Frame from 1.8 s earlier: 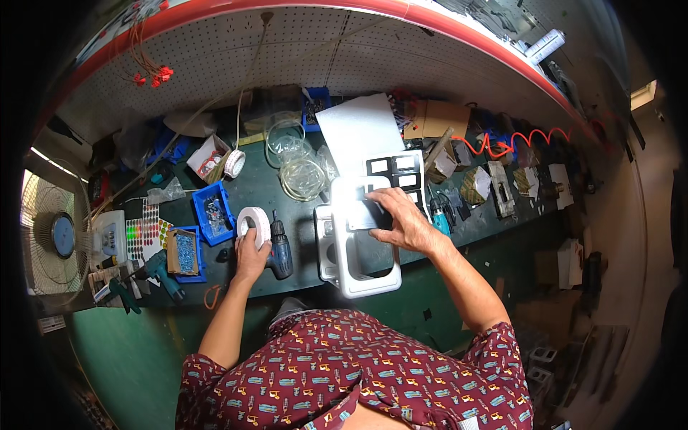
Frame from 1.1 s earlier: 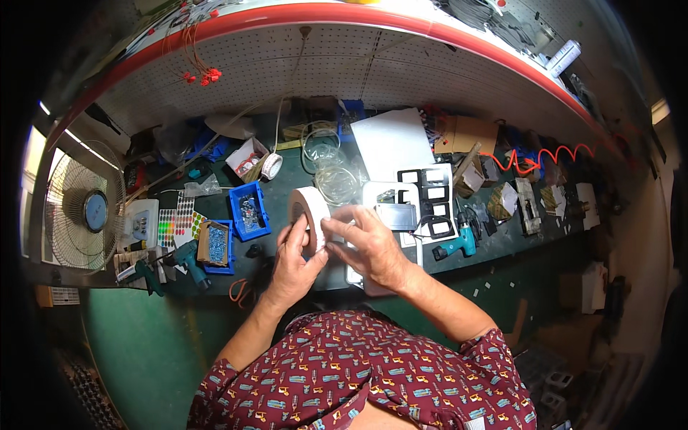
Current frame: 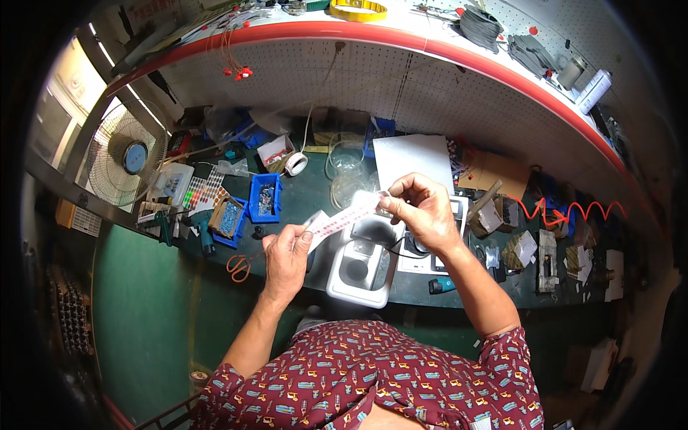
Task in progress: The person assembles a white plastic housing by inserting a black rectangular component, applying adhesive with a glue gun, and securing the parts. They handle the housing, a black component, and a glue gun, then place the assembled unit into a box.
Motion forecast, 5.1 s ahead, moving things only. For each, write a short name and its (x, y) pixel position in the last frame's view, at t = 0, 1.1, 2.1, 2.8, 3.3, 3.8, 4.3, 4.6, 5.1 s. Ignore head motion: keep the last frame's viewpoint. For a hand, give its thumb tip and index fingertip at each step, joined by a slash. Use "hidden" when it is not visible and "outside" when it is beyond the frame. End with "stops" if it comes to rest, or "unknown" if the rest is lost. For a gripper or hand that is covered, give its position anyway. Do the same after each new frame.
white tape roll: (312, 229) (284, 216) stops
strip of white tape with red print: (346, 217) (375, 209) (366, 209) (376, 224) stops
left hand: (308, 232)/(304, 232) (342, 201)/(338, 192) (317, 204)/(327, 204) (349, 215)/(343, 218) stops
right hand: (384, 203)/(388, 199) (417, 214)/(420, 207) (414, 204)/(413, 202) (408, 229)/(411, 233) stops

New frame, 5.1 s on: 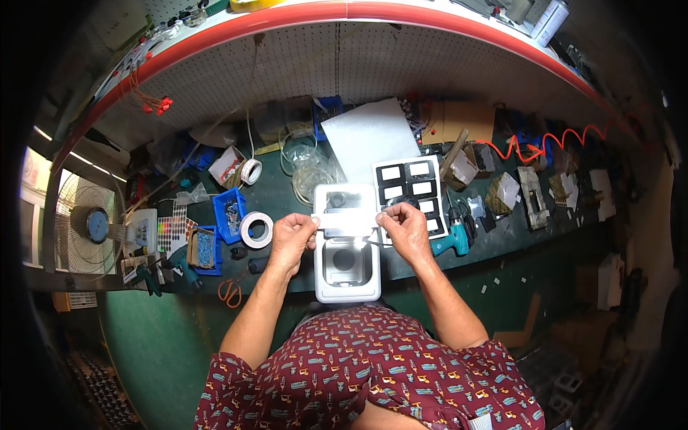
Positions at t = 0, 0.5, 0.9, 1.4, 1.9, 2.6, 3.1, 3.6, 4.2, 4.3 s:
black rectangular display panel with cable: (348, 224) (343, 222) (350, 184) (350, 182) (296, 168) (271, 175) (349, 208) stops
strip of white tape with red print: (348, 220) (342, 211) (348, 188) (348, 185) (313, 192) (278, 155) hidden hidden hidden hidden
left hand: (317, 219)/(312, 224) (309, 212)/(309, 209) (321, 198)/(315, 179) (313, 204)/(319, 193) (293, 171)/(308, 163) (267, 192)/(266, 171) (328, 221)/(336, 210) (324, 214)/(329, 213) (317, 211)/(328, 209) (318, 211)/(329, 209)
right hand: (381, 216)/(385, 218) (377, 218)/(389, 212) (381, 200)/(390, 197) (375, 206)/(380, 200) (337, 230)/(325, 197) (378, 202)/(375, 197) (362, 208)/(357, 206) (373, 202)/(363, 202) (376, 206)/(355, 204) (378, 206)/(355, 206)

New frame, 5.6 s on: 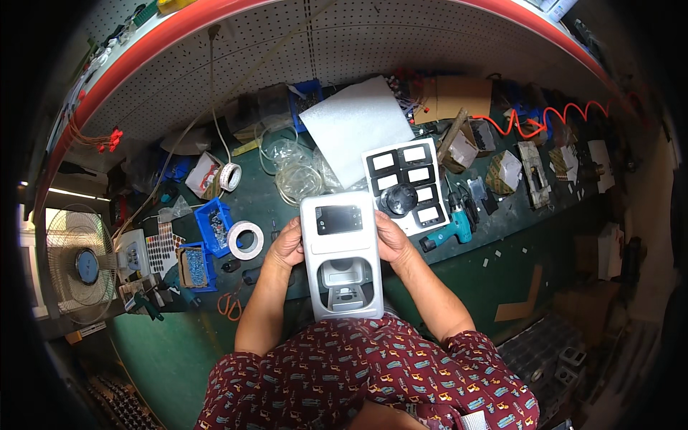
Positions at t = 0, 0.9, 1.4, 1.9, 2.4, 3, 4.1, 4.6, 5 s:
black rectangular display panel with cable: (339, 219) (339, 220) (339, 219) (337, 186) (339, 162) (339, 171) (337, 216) stops
strip of white tape with red print: hidden hidden hidden (310, 193) (311, 173) (311, 178) hidden hidden hidden
left hand: (310, 220)/(320, 214) (310, 217)/(320, 213) (312, 219)/(322, 215) (304, 195)/(316, 192) (293, 168)/(317, 165) (311, 179)/(319, 173) (305, 218)/(316, 216) stops
right hand: (369, 210)/(348, 205) (370, 210)/(348, 206) (370, 212)/(348, 207) (366, 184)/(354, 185) (373, 149)/(365, 152) (371, 159)/(360, 161) (372, 206)/(353, 200) stops

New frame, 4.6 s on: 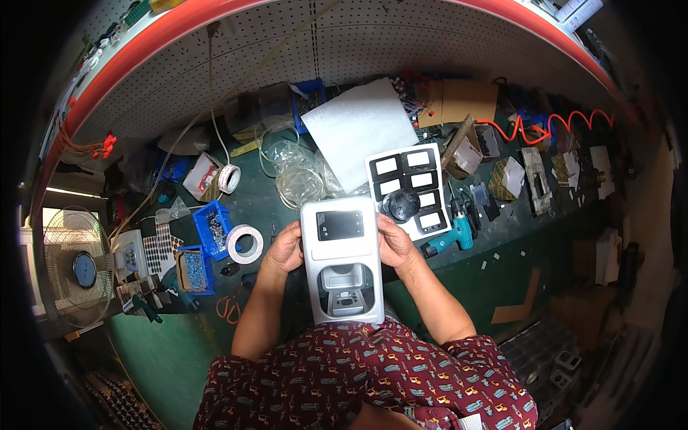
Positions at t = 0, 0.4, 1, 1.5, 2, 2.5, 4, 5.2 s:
left hand: (308, 225)/(320, 222) (306, 222)/(317, 223) (306, 223)/(317, 222) (304, 222)/(315, 223) (303, 224)/(315, 224) (300, 225)/(314, 226) (304, 219)/(317, 219) (290, 220)/(315, 219)

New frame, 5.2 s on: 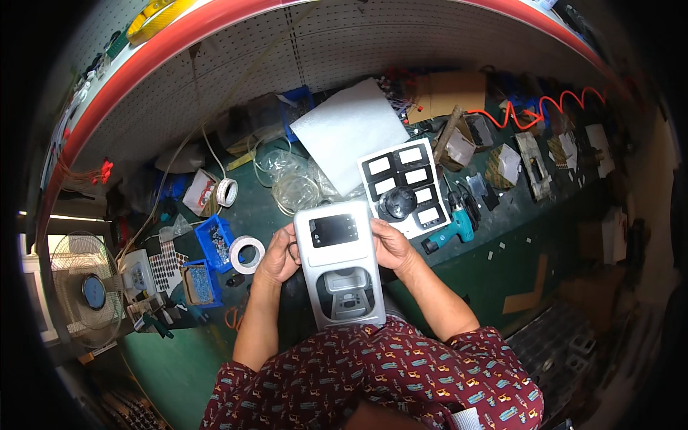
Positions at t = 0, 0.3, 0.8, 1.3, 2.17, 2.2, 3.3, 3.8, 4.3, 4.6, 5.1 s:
left hand: (287, 227)/(312, 224) (300, 235)/(315, 227) (300, 233)/(314, 227) (300, 232)/(313, 227) (301, 234)/(315, 228) (301, 234)/(315, 228) (301, 235)/(315, 227) (293, 225)/(308, 225) (296, 229)/(318, 222) stops
right hand: (370, 219)/(347, 219) (371, 218)/(348, 217) (373, 216)/(347, 215) (369, 222)/(347, 211) (374, 220)/(345, 210) (373, 219)/(345, 210) (355, 211)/(329, 218) (358, 212)/(332, 217) (360, 214)/(335, 218) (361, 215)/(335, 219) (367, 211)/(353, 204)

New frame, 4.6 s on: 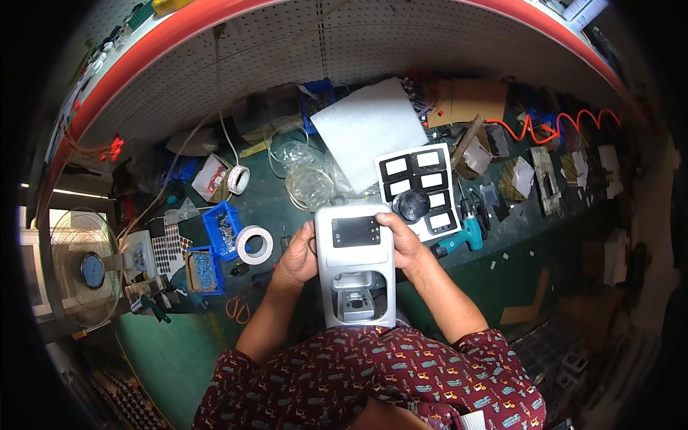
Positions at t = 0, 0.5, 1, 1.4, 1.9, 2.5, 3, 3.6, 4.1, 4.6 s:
black rectangular display panel with cable: (356, 231) (355, 231) (355, 231) (355, 230) (355, 258) (364, 317) (358, 315) (345, 267) (309, 285) (323, 293)
white plastic hinged housing: (357, 268) (356, 267) (356, 266) (356, 266) (354, 277) (357, 295) (350, 296) (340, 287) (350, 285) (372, 287)
left hand: (311, 222)/(334, 218) (315, 225)/(336, 219) (320, 225)/(337, 219) (323, 225)/(341, 217) (333, 274)/(336, 240) (338, 333)/(332, 292) (331, 335)/(329, 292) (317, 276)/(323, 238) (307, 300)/(289, 238) (334, 235)/(311, 252)
right hand: (378, 215)/(350, 217) (385, 212)/(370, 203) (386, 213)/(374, 205) (388, 212)/(369, 208) (392, 249)/(368, 238) (378, 331)/(375, 284) (373, 335)/(369, 284) (384, 246)/(352, 234) (329, 280)/(333, 269) (415, 207)/(416, 196)

